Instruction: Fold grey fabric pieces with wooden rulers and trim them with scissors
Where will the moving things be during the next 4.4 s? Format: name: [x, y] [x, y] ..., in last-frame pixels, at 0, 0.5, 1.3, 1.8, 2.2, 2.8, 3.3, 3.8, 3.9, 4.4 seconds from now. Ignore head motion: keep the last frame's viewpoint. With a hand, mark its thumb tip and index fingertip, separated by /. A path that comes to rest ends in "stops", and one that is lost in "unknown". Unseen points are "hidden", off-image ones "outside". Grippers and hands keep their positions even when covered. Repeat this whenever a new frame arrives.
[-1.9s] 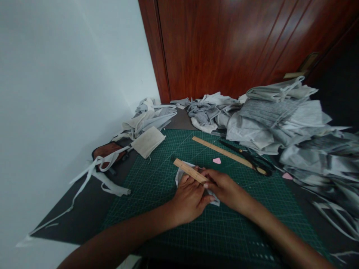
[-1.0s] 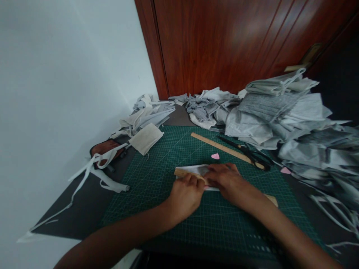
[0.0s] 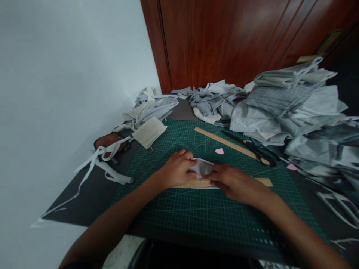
wooden ruler: [221, 183] [223, 187] [224, 192] stops
left hand: [197, 178]/[199, 164] [198, 184]/[199, 162] [200, 183]/[199, 163] [195, 183]/[197, 166] [193, 183]/[188, 176] [192, 183]/[187, 175] [193, 173]/[190, 169] [190, 173]/[190, 166] [189, 174]/[189, 167] [198, 187]/[201, 188]
right hand: [215, 182]/[203, 184] [229, 181]/[225, 188] [212, 186]/[208, 189] [215, 184]/[210, 188] [216, 186]/[211, 189] [216, 186]/[212, 189] [215, 187]/[211, 187] [217, 186]/[211, 186] [216, 187]/[211, 188] [215, 187]/[210, 192]

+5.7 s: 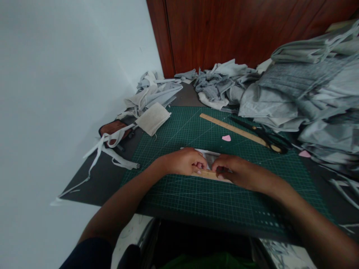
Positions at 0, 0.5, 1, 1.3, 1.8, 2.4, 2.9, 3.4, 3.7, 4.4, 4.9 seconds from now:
left hand: [199, 173]/[206, 174] [199, 176]/[202, 175] [199, 178]/[203, 174] [199, 177]/[203, 175] [198, 176]/[200, 175] [197, 178]/[199, 176] [198, 178]/[198, 177] [197, 178]/[198, 177] [197, 179]/[198, 177] [196, 177]/[199, 175] [202, 173]/[207, 171]

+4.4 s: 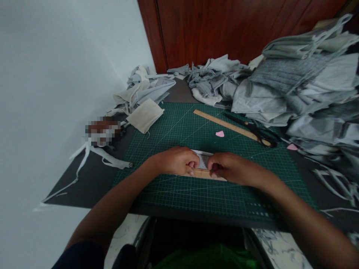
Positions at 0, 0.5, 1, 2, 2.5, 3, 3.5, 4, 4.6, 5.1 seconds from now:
wooden ruler: [230, 126] [230, 126] [230, 126] [230, 126] [230, 126] [230, 126] [229, 128] [229, 129] [229, 123] [234, 119]
left hand: [191, 174]/[194, 172] [196, 170]/[201, 167] [231, 211]/[215, 174] [238, 220]/[214, 176] [232, 210]/[213, 173] [232, 214]/[213, 173] [234, 217]/[214, 173] [232, 214]/[214, 174] unknown
right hand: [215, 174]/[213, 176] [215, 174]/[212, 173] [212, 174]/[209, 172] [203, 172]/[204, 178] [213, 145]/[208, 143] [235, 132]/[234, 131] [235, 130]/[233, 132] [235, 131]/[234, 131] [233, 129]/[231, 125] [236, 127]/[235, 121]

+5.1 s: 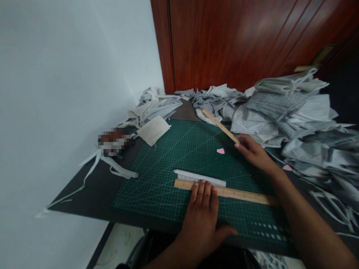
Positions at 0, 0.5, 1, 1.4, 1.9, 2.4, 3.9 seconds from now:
wooden ruler: [233, 138] [205, 179] [205, 178] [205, 175] [206, 173] [210, 174] [212, 161]
left hand: [238, 238]/[216, 189] [237, 232]/[217, 190] stops
right hand: [235, 145]/[235, 139] [211, 186]/[211, 191] [212, 184]/[211, 185] [216, 180]/[215, 181] [219, 176]/[218, 179] [222, 176]/[223, 181] [217, 164]/[214, 167]

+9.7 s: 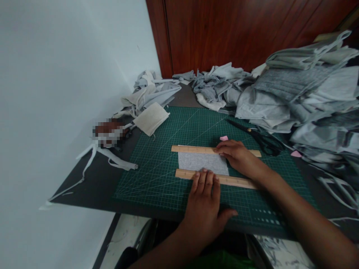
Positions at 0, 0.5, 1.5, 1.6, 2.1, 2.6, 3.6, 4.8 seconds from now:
left hand: [240, 215]/[218, 178] [238, 221]/[219, 178] [218, 192]/[216, 176] [217, 192]/[215, 175] [218, 193]/[215, 175] [216, 195]/[215, 175] stops
right hand: [223, 152]/[213, 155] [224, 152]/[213, 155] [224, 152]/[214, 155] [224, 152]/[214, 155] [224, 152]/[212, 154] [226, 154]/[212, 151] [212, 162]/[203, 156] [211, 168]/[203, 158]

